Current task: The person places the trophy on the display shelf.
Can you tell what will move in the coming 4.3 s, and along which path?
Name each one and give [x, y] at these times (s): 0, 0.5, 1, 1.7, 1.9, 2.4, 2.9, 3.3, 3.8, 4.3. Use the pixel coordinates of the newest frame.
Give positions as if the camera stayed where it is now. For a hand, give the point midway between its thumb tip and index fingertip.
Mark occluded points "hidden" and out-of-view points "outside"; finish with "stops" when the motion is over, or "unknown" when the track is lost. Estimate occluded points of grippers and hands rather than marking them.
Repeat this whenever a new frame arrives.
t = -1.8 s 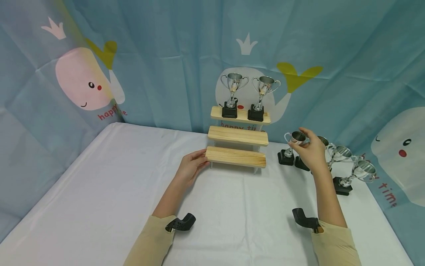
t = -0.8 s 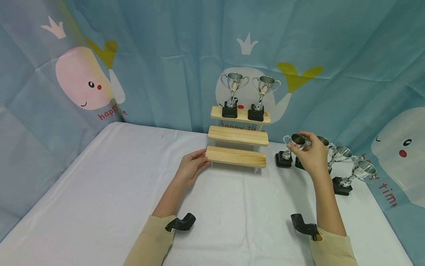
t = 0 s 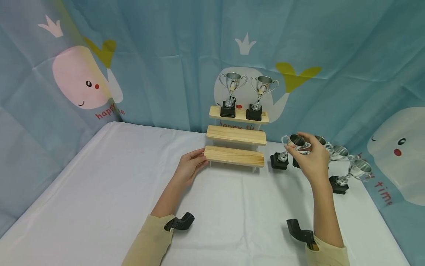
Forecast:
small silver trophy with black base: [288, 151] [288, 151] [287, 150] [277, 150] [273, 150] [268, 148] [262, 139] [255, 133] [248, 127] [243, 122]
right hand: [290, 139] [292, 138] [290, 137] [279, 138] [275, 138] [268, 136] [262, 125] [254, 117] [245, 111] [240, 105]

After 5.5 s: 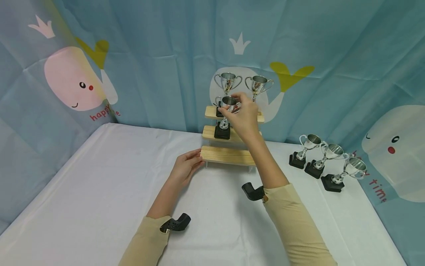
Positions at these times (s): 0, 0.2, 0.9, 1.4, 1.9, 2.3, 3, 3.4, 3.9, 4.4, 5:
right hand: [222, 100] [220, 100] [219, 101] [227, 105] [236, 115] [247, 121] [265, 135] [277, 140] [291, 142] [312, 145] [333, 146]

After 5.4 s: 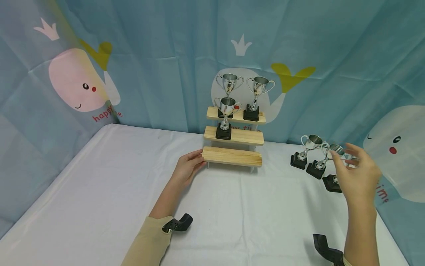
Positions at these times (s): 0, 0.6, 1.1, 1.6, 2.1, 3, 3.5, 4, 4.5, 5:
small silver trophy with black base: [344, 177] [344, 177] [344, 177] [344, 177] [346, 175] [350, 176] [353, 176] [351, 173] [343, 168] [327, 165]
right hand: [342, 148] [353, 152] [359, 157] [358, 161] [357, 163] [361, 164] [364, 164] [359, 161] [348, 156] [334, 154]

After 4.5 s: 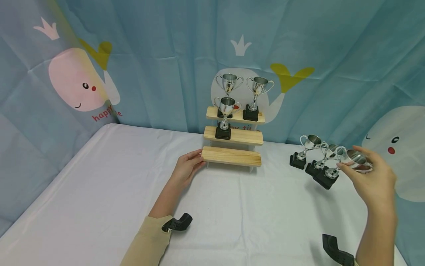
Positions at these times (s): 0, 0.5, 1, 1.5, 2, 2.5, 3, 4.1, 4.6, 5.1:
small silver trophy with black base: [341, 168] [326, 164] [312, 164] [302, 164] [294, 160] [287, 152] [283, 144] [267, 129] [261, 123] [255, 122]
right hand: [347, 156] [333, 154] [316, 153] [305, 152] [296, 150] [288, 141] [283, 132] [267, 115] [260, 110] [255, 107]

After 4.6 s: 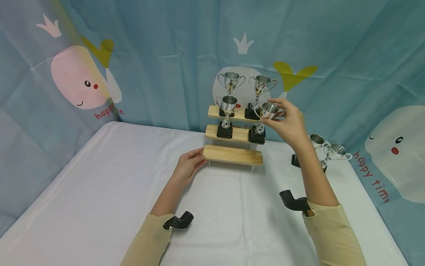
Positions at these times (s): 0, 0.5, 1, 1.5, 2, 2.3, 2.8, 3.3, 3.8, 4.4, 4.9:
right hand: [262, 109] [257, 106] [254, 107] [254, 105] [259, 107] [265, 111] [272, 118] [286, 125] [307, 132] [314, 142] [329, 142]

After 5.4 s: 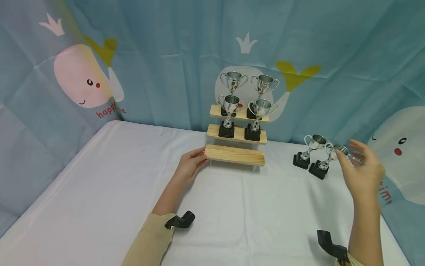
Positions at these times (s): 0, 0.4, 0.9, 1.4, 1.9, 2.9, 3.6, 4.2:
small silver trophy with black base: [329, 161] [329, 161] [329, 161] [330, 161] [330, 161] [334, 158] [322, 155] [309, 152]
right hand: [347, 145] [349, 147] [345, 149] [340, 150] [339, 151] [341, 147] [327, 143] [310, 142]

